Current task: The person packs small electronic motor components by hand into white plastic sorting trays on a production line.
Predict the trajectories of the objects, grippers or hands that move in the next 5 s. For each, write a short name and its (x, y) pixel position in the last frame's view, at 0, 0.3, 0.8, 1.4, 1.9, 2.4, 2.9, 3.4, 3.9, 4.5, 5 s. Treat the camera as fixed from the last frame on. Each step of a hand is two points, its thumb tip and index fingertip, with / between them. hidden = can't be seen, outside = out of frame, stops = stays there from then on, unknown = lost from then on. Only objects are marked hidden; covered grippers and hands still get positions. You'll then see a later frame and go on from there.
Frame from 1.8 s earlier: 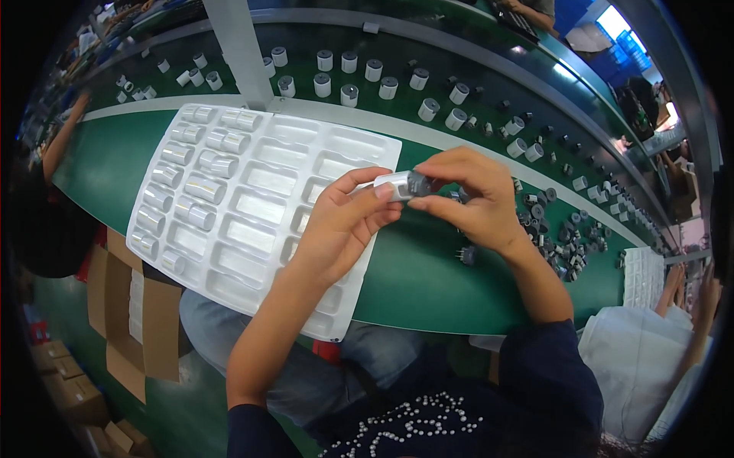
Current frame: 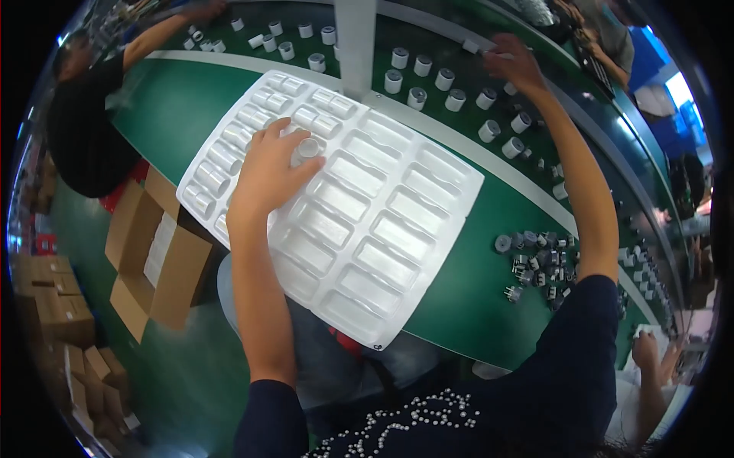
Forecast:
white cylindrical housing: (306, 150) (338, 122) (424, 175) (431, 192) (530, 101) (520, 95) (502, 84) stops
gray-capped motor insert: hidden (515, 129) (464, 176) (440, 207) (469, 155) (491, 112) (506, 78) stops
white cylindrical housing: hidden hidden hidden hidden hidden (276, 139) (362, 141) (417, 187) (415, 195) (420, 197) (549, 93)
gray-capped motor insert: hidden hidden hidden hidden hidden hidden (507, 110) (449, 196) (440, 205) (433, 211) (556, 89)
left hand: (311, 153)/(304, 134) (330, 119)/(337, 117) (408, 166)/(436, 150) (452, 201)/(455, 170) (296, 165)/(272, 134) (285, 135)/(285, 128) (330, 138)/(358, 122) (421, 194)/(432, 173) (416, 201)/(424, 165) (445, 222)/(445, 180) (322, 185)/(298, 134)
right hand: (487, 63)/(486, 49) (527, 117)/(499, 115) (463, 197)/(493, 141) (446, 216)/(454, 182) (533, 100)/(536, 82) (504, 101)/(489, 84) (522, 98)/(506, 99) (459, 205)/(453, 172) (448, 226)/(470, 176) (441, 230)/(454, 204) (541, 97)/(548, 83)

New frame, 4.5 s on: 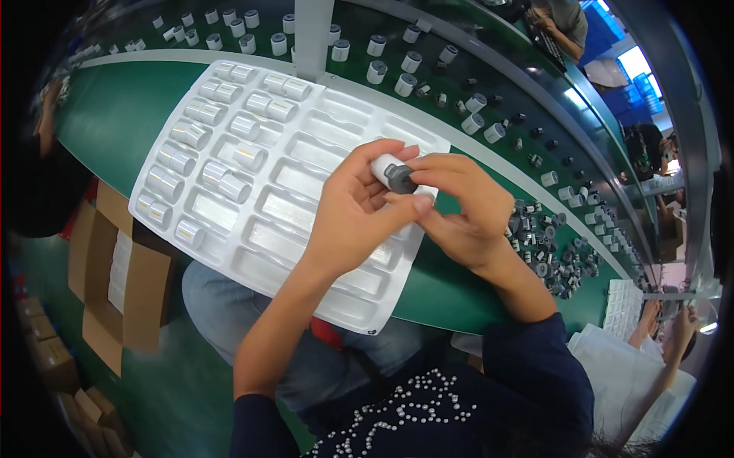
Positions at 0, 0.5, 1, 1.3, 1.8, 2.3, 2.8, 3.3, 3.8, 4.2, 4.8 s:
white cylindrical housing: (387, 168) (498, 65) (478, 71) stops
gray-capped motor insert: (401, 180) (506, 61) (483, 67) stops
white cylindrical housing: hidden hidden hidden hidden (319, 221) (341, 241) (318, 266) (353, 224) (432, 93) (396, 192) hidden
gray-capped motor insert: hidden hidden hidden (426, 36) (399, 230) (386, 240) (498, 398) (529, 290) (558, 76) (426, 199) hidden
left hand: (413, 190)/(408, 150) (281, 170)/(254, 119) (222, 188)/(215, 168) (219, 181)/(213, 160) (316, 231)/(329, 192) (318, 240)/(328, 223) (231, 252)/(301, 210) (358, 213)/(415, 115) (408, 121)/(424, 124) (426, 224)/(411, 196) (357, 102)/(368, 74)
right hand: (409, 199)/(421, 172) (490, 69)/(497, 56) (409, 65)/(402, 51) (420, 47)/(425, 32) (427, 231)/(400, 220) (375, 267)/(390, 223) outside/(514, 347) (509, 373)/(605, 224) (527, 174)/(527, 91) (419, 234)/(448, 179) (481, 94)/(480, 90)

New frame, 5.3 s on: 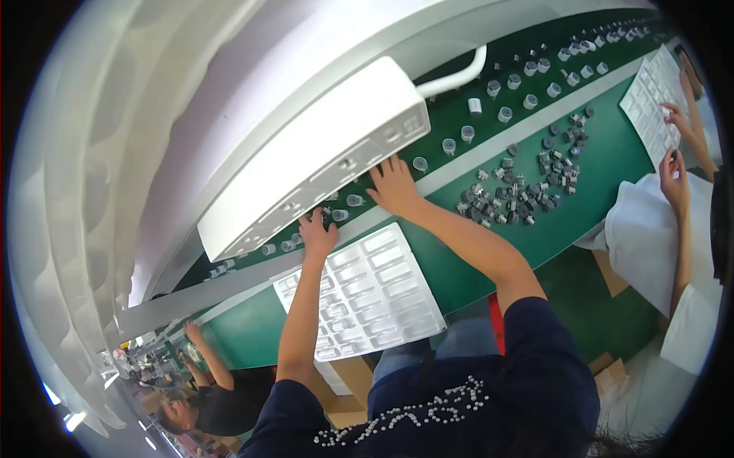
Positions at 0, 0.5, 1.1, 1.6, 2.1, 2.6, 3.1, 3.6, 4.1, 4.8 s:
handful of gray motor inserts: (325, 219) (330, 216) (318, 208) (435, 235) (438, 236) (438, 236) (438, 236) (438, 236) hidden hidden
handful of gray motor inserts: hidden (367, 185) (437, 214) hidden hidden hidden hidden hidden hidden hidden
handful of gray motor inserts: hidden hidden hidden hidden hidden hidden hidden (306, 175) (401, 202) (439, 235)
handful of gray motor inserts: hidden hidden hidden hidden hidden hidden hidden (322, 169) (439, 226) hidden
left hand: (332, 225)/(320, 209) (337, 222)/(331, 207) (322, 212)/(321, 202) (440, 252)/(446, 240) (306, 186)/(283, 176) (321, 173)/(307, 169) (340, 176)/(333, 164) (317, 180)/(314, 170) (404, 210)/(408, 194) (412, 249)/(413, 232)
right hand: (370, 192)/(370, 162) (363, 191)/(370, 180) (429, 230)/(429, 214) (407, 152)/(411, 133) (429, 92)/(447, 72) (337, 160)/(351, 131) (339, 176)/(339, 154) (321, 183)/(322, 175) (428, 228)/(440, 215) (490, 212)/(502, 195)

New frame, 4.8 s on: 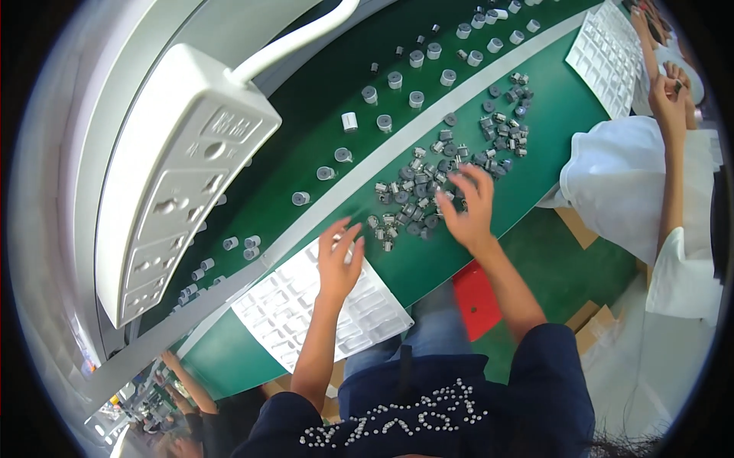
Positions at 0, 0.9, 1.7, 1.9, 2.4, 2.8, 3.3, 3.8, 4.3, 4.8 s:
white cylindrical housing: hidden (268, 285) (323, 282) (344, 273) (354, 261) (357, 266) (366, 271) (329, 270) (313, 273) (294, 277)
gray-capped motor insert: hidden (352, 107) (369, 272) (371, 277) (369, 270) (374, 270) (370, 280) (333, 277) (320, 279) (300, 278)
left hand: (359, 244)/(356, 227) (275, 286)/(259, 277) (303, 279)/(307, 260) (329, 270)/(345, 254) (348, 268)/(346, 243) (355, 274)/(350, 249) (381, 287)/(365, 255) (348, 279)/(336, 259) (333, 277)/(314, 259) (304, 285)/(295, 270)
right hand: (438, 189)/(448, 169) (354, 116)/(349, 101) (374, 279)/(370, 258) (380, 277)/(375, 263) (373, 280)/(372, 257) (372, 280)/(376, 259) (374, 291)/(375, 274) (350, 287)/(342, 272) (335, 283)/(329, 274) (307, 277)/(295, 264)

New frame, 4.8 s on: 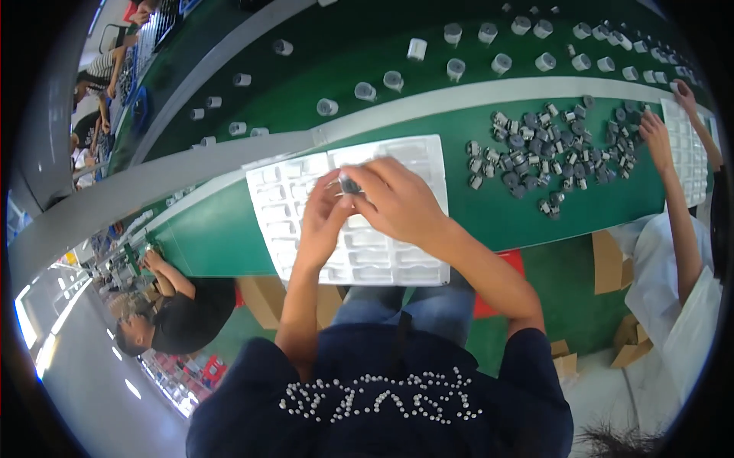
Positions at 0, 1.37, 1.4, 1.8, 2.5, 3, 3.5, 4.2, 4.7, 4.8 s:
white cylindrical housing: (343, 181) (299, 67) stops
gray-capped motor insert: (351, 185) (293, 65) stops
white cylindrical housing: hidden (343, 180) (349, 181) (408, 201) (420, 217) (408, 225) (412, 219) (385, 212) (382, 11) (381, 12)
gray-capped motor insert: hidden (449, 26) (454, 39) (463, 192) (464, 237) (429, 239) (424, 232) hidden hidden hidden
left hand: (346, 196)/(340, 173) (330, 179)/(347, 159) (337, 180)/(353, 159) (406, 211)/(413, 175) (413, 221)/(420, 188) (406, 226)/(418, 201) (408, 216)/(422, 196) (404, 227)/(403, 201) (329, 200)/(319, 180) (329, 199)/(320, 178)
right hand: (358, 187)/(353, 165) (468, 25)/(452, 13) (474, 41)/(456, 26) (469, 191)/(457, 166) (439, 240)/(452, 210) (416, 237)/(430, 220) (414, 236)/(430, 215) (394, 228)/(391, 203) (380, 23)/(390, 11) (392, 18)/(401, 3)

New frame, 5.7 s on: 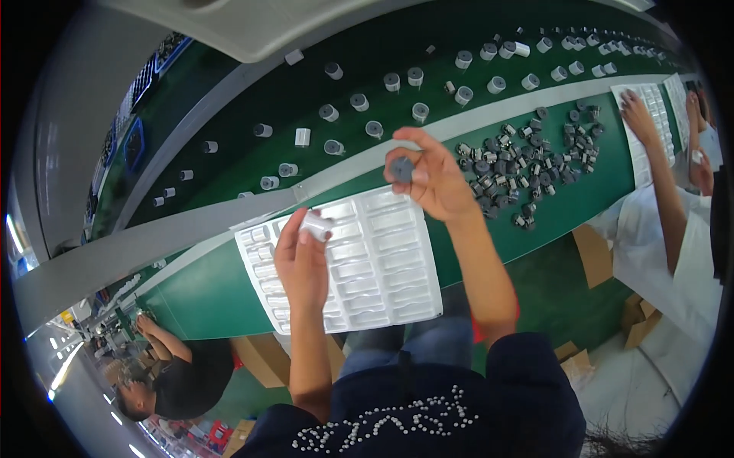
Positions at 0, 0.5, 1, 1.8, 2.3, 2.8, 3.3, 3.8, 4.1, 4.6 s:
white cylindrical housing: (315, 227) (390, 228) (423, 250) (391, 259) (363, 129) (329, 170) stops
gray-capped motor insert: (401, 169) (430, 225) (434, 246) (385, 262) (363, 117) (334, 132) stops
white cylindrical housing: hidden hidden hidden hidden hidden (319, 271) (345, 257) (357, 251) (357, 252) (350, 253)
gray-capped motor insert: hidden hidden hidden (425, 95) (425, 95) (420, 94) (387, 161) (373, 250) (370, 254) (357, 261)
left hand: (306, 232)/(303, 209) (361, 227)/(369, 204) (389, 244)/(394, 221) (397, 263)/(395, 238) (330, 275)/(316, 255) (327, 280)/(317, 266) (334, 255)/(345, 245) (346, 256)/(352, 240) (351, 256)/(355, 239) (361, 259)/(358, 240)
right hand: (413, 178)/(394, 143) (442, 224)/(427, 208) (431, 255)/(436, 220) (386, 275)/(383, 246) (367, 128)/(366, 106) (414, 98)/(420, 86) (397, 163)/(385, 146) (383, 256)/(386, 222) (376, 259)/(374, 235) (368, 271)/(357, 250)

